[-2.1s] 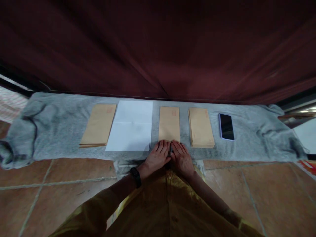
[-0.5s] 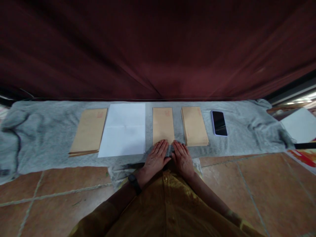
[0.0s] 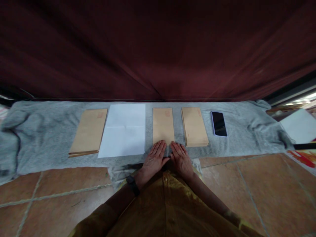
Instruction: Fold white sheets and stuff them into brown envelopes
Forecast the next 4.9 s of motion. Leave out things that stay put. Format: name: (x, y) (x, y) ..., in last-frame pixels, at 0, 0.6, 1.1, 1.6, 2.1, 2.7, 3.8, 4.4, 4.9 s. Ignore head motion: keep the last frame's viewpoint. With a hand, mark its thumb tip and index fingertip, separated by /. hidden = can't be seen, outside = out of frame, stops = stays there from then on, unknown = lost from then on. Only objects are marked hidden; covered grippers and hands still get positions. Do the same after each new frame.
brown paper envelope: (163, 126) (163, 126) (163, 126) (163, 125) (163, 126) (164, 127) (165, 127) (168, 122) (162, 125)
left hand: (167, 157)/(166, 145) (158, 151)/(160, 145) (157, 144)/(153, 137) (158, 144)/(155, 143) (163, 143)/(158, 145) (163, 145)/(160, 146) (166, 146)/(163, 145) stops
right hand: (172, 156)/(170, 144) (173, 154)/(171, 145) (174, 154)/(171, 145) (174, 154)/(171, 145) (173, 155)/(169, 145) (171, 144)/(169, 148) (171, 145)/(171, 149) (176, 145)/(172, 147) (174, 149)/(171, 148)

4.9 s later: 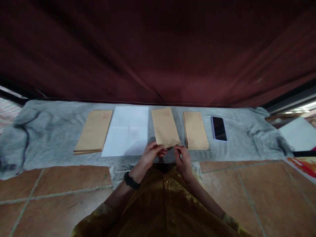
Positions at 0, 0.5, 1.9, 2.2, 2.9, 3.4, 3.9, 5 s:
brown paper envelope: (165, 127) (166, 129) (170, 124) (171, 122) (171, 123) (169, 129) stops
left hand: (166, 146)/(165, 146) (167, 147)/(166, 146) (165, 143)/(166, 142) (168, 145)/(168, 144) (163, 138)/(166, 140) (165, 148)/(162, 144) (159, 149)/(159, 142) (163, 160)/(167, 150)
right hand: (175, 151)/(173, 149) (171, 151)/(168, 147) (184, 141)/(181, 140) (184, 140)/(186, 142) (182, 142)/(179, 142) (170, 152)/(165, 148) (168, 158)/(164, 149) (172, 160)/(170, 149)

